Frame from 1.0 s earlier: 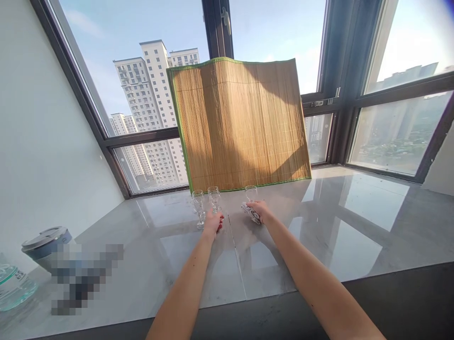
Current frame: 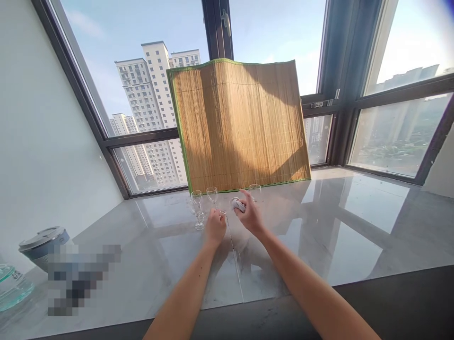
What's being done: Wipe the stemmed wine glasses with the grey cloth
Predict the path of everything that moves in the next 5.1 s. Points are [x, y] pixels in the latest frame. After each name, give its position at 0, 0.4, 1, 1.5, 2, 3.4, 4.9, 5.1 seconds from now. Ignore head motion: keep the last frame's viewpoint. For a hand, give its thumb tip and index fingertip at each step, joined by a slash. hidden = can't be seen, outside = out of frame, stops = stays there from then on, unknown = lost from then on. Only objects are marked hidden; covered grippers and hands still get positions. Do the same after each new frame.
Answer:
grey patterned cloth: [239, 205] [239, 207] [244, 206] [242, 213] [249, 209] [241, 216] [232, 228] [230, 229]
clear stemmed wine glass: [227, 209] [228, 209] [227, 210] [228, 216] [229, 211] [215, 208] [234, 208] [234, 208]
left hand: [223, 213]/[225, 215] [223, 215]/[224, 217] [216, 219]/[223, 217] [218, 219]/[226, 215] [226, 218]/[228, 218] [226, 208]/[228, 212] [203, 210]/[198, 204] [199, 214]/[184, 210]
right hand: [237, 209]/[240, 191] [236, 209]/[237, 193] [242, 208]/[243, 195] [239, 216]/[237, 201] [243, 204]/[243, 193] [237, 217]/[236, 204] [234, 231]/[224, 219] [232, 230]/[224, 219]

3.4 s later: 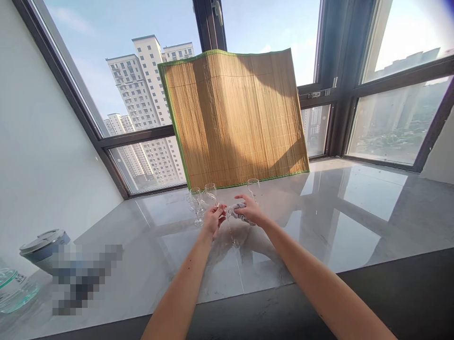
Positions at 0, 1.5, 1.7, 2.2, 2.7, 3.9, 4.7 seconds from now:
grey patterned cloth: [240, 211] [231, 223] [230, 224] [232, 219] [237, 212] stops
clear stemmed wine glass: [214, 204] [233, 203] [233, 203] [234, 202] [238, 195] stops
clear stemmed wine glass: [196, 210] [196, 210] [196, 210] [195, 206] [198, 205] [204, 205] [206, 205]
left hand: [225, 204]/[227, 208] [202, 207]/[196, 201] [198, 211]/[183, 208] [204, 211]/[194, 207] [208, 211]/[199, 206] [211, 211]/[203, 206] [213, 211]/[204, 206]
right hand: [236, 212]/[235, 199] [233, 226]/[223, 215] [232, 225]/[223, 215] [234, 220]/[229, 212] [239, 214]/[234, 203] [241, 216]/[231, 199] [243, 214]/[234, 203]

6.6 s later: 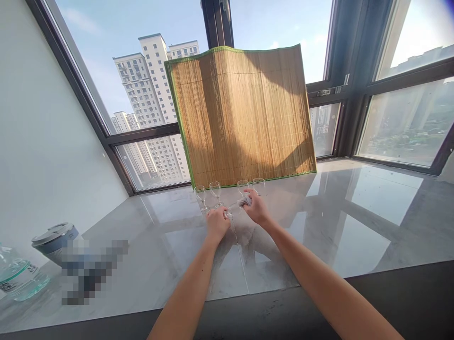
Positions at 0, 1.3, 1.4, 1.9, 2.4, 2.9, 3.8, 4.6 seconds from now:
grey patterned cloth: [245, 200] [245, 200] [245, 201] [245, 201] [249, 196] [251, 195] [241, 207] [267, 184]
clear stemmed wine glass: [233, 206] [233, 206] [233, 206] [233, 206] [237, 204] [225, 199] [231, 209] [234, 209]
left hand: [224, 218]/[228, 211] [225, 218]/[228, 214] [225, 218]/[228, 214] [225, 219]/[229, 215] [234, 216]/[236, 212] [231, 205]/[230, 203] [222, 214]/[227, 210] [240, 215]/[239, 220]
right hand: [245, 205]/[243, 192] [245, 205]/[242, 192] [245, 205]/[242, 192] [245, 205]/[242, 192] [247, 199]/[246, 188] [246, 196]/[250, 187] [245, 211]/[239, 195] [263, 183]/[274, 176]

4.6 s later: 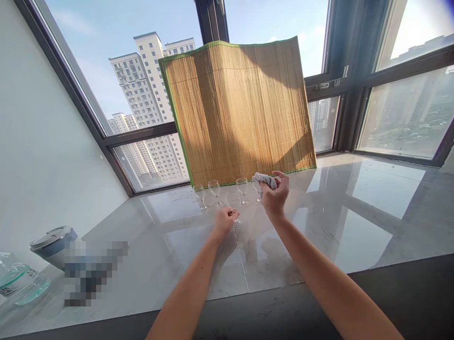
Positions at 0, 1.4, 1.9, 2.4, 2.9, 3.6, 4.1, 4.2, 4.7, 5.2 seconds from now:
grey patterned cloth: [265, 180] [241, 218] [233, 220] [233, 218] [235, 221] [239, 217] [245, 214] [242, 214] [236, 215] [235, 209]
clear stemmed wine glass: [233, 207] [247, 199] [247, 198] [247, 198] [247, 198] [251, 197] [260, 196] stops
clear stemmed wine glass: [214, 193] [214, 193] [214, 193] [214, 193] [213, 195] [214, 199] [215, 203] [215, 202] [217, 203] [213, 201]
left hand: [240, 212]/[238, 218] [223, 213]/[224, 206] [221, 212]/[222, 209] [224, 212]/[224, 209] [215, 208]/[211, 203] [222, 207]/[219, 203] [223, 209]/[222, 208] [222, 210]/[222, 208] [222, 209]/[222, 208] [219, 206]/[219, 205]
right hand: [261, 180]/[273, 173] [245, 221]/[240, 212] [240, 221]/[229, 207] [232, 220]/[229, 208] [235, 219]/[230, 205] [242, 215]/[242, 210] [250, 214]/[248, 208] [243, 216]/[243, 207] [241, 217]/[235, 194] [232, 212]/[231, 190]

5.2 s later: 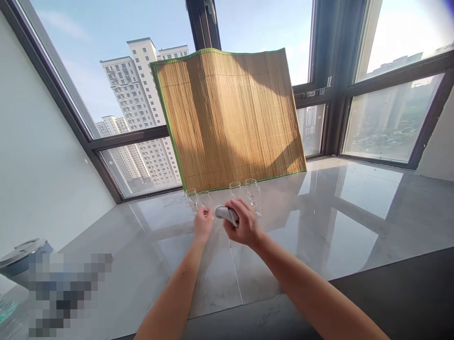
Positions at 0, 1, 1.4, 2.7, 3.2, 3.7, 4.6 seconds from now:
grey patterned cloth: [227, 214] [230, 207] [227, 215] [232, 209] [238, 200] [227, 210] [232, 222]
clear stemmed wine glass: [205, 206] [220, 211] [218, 216] [206, 207] [226, 209] [224, 212] [238, 203]
left hand: [211, 211]/[211, 210] [211, 218]/[219, 216] [210, 216]/[216, 214] [218, 208]/[218, 208] [233, 215]/[232, 214] [225, 217]/[225, 219] [203, 216]/[204, 220]
right hand: [224, 218]/[223, 195] [235, 210]/[229, 194] [232, 218]/[224, 202] [231, 207]/[230, 198] [235, 201]/[237, 193] [225, 210]/[224, 203] [240, 224]/[232, 217]

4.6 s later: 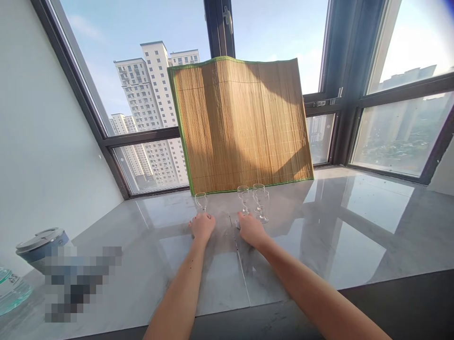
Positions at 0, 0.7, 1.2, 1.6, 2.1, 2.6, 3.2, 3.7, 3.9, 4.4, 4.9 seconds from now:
grey patterned cloth: [239, 225] [232, 218] [237, 209] [232, 214] [237, 208] [278, 191] [276, 208] stops
clear stemmed wine glass: [201, 204] [216, 204] [220, 209] [223, 214] [212, 202] [221, 208] [228, 209] [229, 209] [227, 209] [211, 208] [201, 204]
left hand: [211, 217]/[211, 221] [216, 213]/[218, 212] [211, 212]/[219, 212] [217, 214]/[224, 213] [226, 206]/[225, 208] [231, 213]/[229, 214] [232, 219]/[228, 213] [228, 224]/[223, 226] [232, 221]/[226, 213] [215, 215]/[216, 213] [205, 212]/[203, 212]
right hand: [247, 227]/[239, 220] [237, 221]/[230, 205] [244, 211]/[237, 199] [233, 219]/[231, 203] [238, 211]/[237, 199] [275, 195]/[283, 182] [276, 203]/[283, 196] [272, 207]/[281, 201] [275, 207]/[279, 201] [276, 203]/[278, 202] [280, 204]/[279, 202]

